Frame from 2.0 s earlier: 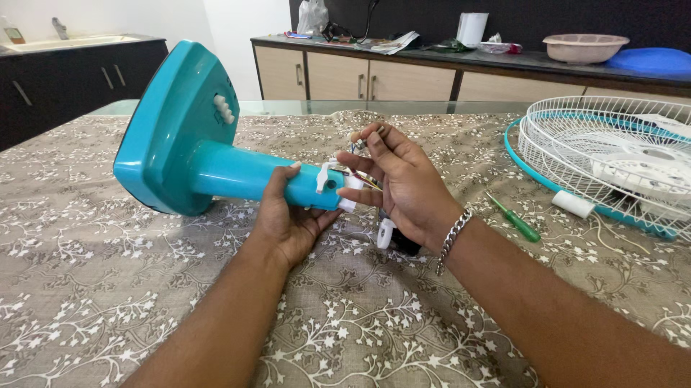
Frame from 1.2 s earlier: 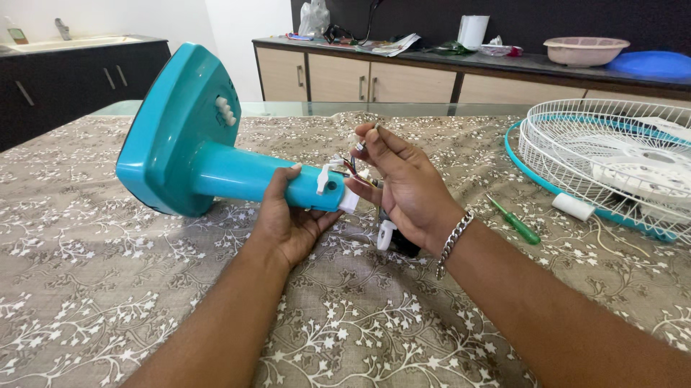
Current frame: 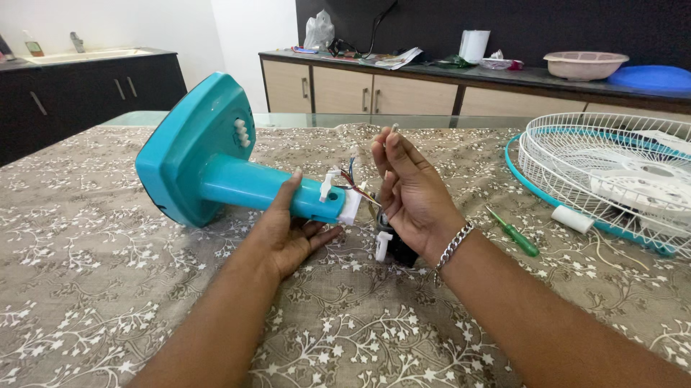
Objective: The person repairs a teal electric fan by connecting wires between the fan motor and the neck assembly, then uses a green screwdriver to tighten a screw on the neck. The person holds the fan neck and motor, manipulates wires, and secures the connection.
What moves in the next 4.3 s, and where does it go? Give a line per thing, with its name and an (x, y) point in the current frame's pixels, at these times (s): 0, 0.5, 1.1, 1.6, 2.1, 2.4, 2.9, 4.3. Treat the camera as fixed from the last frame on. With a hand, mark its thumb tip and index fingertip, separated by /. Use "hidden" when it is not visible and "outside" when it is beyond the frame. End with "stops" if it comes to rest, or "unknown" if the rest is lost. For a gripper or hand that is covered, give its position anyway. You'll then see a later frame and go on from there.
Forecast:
small metal bolt: (393, 128) (365, 132) (369, 160) (375, 163) (373, 177) (378, 179) stops
left hand: (297, 174)/(312, 195) (331, 153)/(332, 181) (361, 157)/(362, 177) (363, 172)/(362, 173) (366, 185)/(367, 171) (368, 190)/(373, 178) (368, 188)/(370, 170) (364, 186)/(365, 177)
right hand: (393, 138)/(386, 135) (378, 143)/(374, 133) (378, 162)/(371, 154) (412, 148)/(384, 161) (389, 178)/(382, 180) (383, 188)/(381, 177) stops

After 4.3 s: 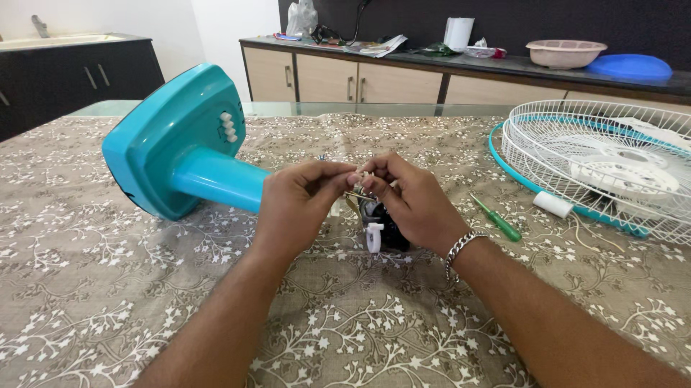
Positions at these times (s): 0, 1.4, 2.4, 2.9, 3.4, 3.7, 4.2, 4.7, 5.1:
left hand: (350, 180)/(350, 170) (349, 185)/(350, 177) (351, 183)/(349, 157) (347, 187)/(338, 164) (347, 180)/(343, 160) (344, 181)/(337, 164) (346, 179)/(342, 171) (355, 197)/(358, 168) (362, 199)/(358, 179)
right hand: (366, 180)/(367, 173) (367, 183)/(368, 173) (367, 186)/(371, 177) (369, 184)/(372, 174) (368, 189)/(368, 177) (366, 188)/(363, 176) (366, 186)/(363, 175) (376, 184)/(374, 175) (378, 187)/(382, 182)

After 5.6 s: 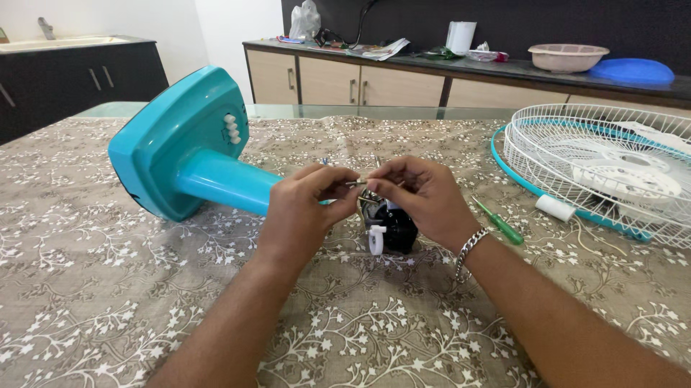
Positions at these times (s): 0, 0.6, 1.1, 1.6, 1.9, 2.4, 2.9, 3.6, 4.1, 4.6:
left hand: (359, 192)/(354, 177) (357, 191)/(353, 176) (356, 182)/(347, 201) (371, 205)/(354, 181) (374, 204)/(354, 201) (371, 204)/(359, 196) (372, 206)/(344, 195) (361, 183)/(351, 184) (361, 181)/(347, 176) (363, 196)/(347, 187)
right hand: (374, 187)/(372, 180) (377, 188)/(374, 175) (373, 201)/(373, 192) (384, 188)/(381, 182) (383, 188)/(380, 182) (382, 190)/(380, 183) (381, 189)/(380, 183) (378, 191)/(377, 184) (374, 195)/(377, 188) (373, 194)/(377, 188)

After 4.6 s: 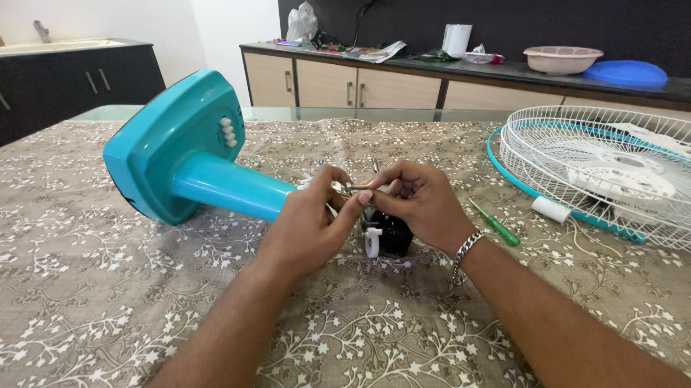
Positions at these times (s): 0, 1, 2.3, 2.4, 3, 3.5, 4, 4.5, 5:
small metal bolt: (361, 189) (358, 191) (443, 148) (462, 150) (403, 158) (448, 157) (439, 185) (404, 138) (309, 229)
left hand: (359, 199)/(343, 189) (348, 181)/(341, 205) (341, 171)/(341, 150) (349, 176)/(348, 155) (360, 195)/(354, 175) (241, 159)/(188, 178) (282, 191)/(290, 210) (287, 187)/(301, 200) (286, 192)/(304, 204)
right hand: (369, 196)/(373, 190) (369, 202)/(369, 194) (443, 158)/(436, 154) (460, 159)/(447, 161) (369, 184)/(401, 182) (422, 174)/(442, 183) (428, 203)/(440, 196) (411, 143)/(398, 163) (310, 239)/(295, 247)

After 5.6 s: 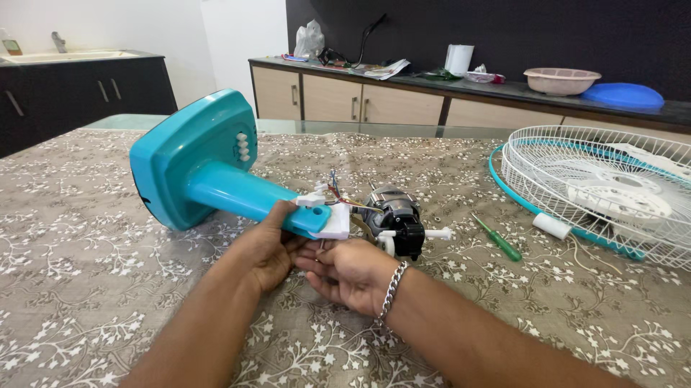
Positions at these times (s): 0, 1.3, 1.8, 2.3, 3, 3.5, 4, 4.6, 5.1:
left hand: (293, 203)/(308, 214) (307, 200)/(316, 216) (307, 201)/(315, 217) (319, 224)/(322, 225) (317, 243)/(323, 241) (310, 239)/(315, 238) (310, 243)/(321, 231) (313, 236)/(320, 223) (319, 229)/(327, 228)
right hand: (322, 249)/(306, 249) (320, 246)/(309, 239) (325, 258)/(315, 250) (319, 248)/(311, 253) (310, 254)/(305, 253) (338, 220)/(333, 231) (371, 207)/(381, 177) (369, 208)/(377, 192) (369, 205)/(378, 193)

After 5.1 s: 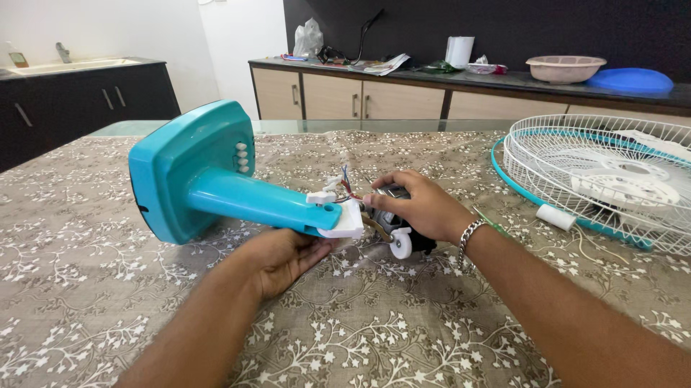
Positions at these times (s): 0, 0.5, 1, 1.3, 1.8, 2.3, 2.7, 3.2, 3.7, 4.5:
teal fan base and neck: (213, 188) (213, 187) (219, 180) (219, 171) (221, 177) (225, 177) (226, 178) (221, 178) (218, 159) (226, 166)
black and silver fan motor: (398, 221) (398, 220) (396, 220) (396, 220) (398, 220) (397, 221) (400, 229) (397, 238) (399, 249) (401, 250)
left hand: (319, 228)/(328, 226) (320, 233)/(336, 231) (317, 235)/(331, 235) (315, 231)/(327, 230) (313, 231)/(327, 230) (320, 221)/(336, 220) (306, 189)/(332, 217) (302, 194)/(328, 209) (311, 193)/(331, 208) (309, 188)/(336, 212)
right hand: (368, 202)/(378, 190) (367, 201)/(379, 190) (362, 209)/(381, 188) (369, 205)/(383, 186) (369, 204)/(383, 189) (368, 204)/(382, 186) (348, 223)/(373, 197) (327, 240)/(340, 203) (340, 244)/(356, 195) (344, 239)/(355, 186)

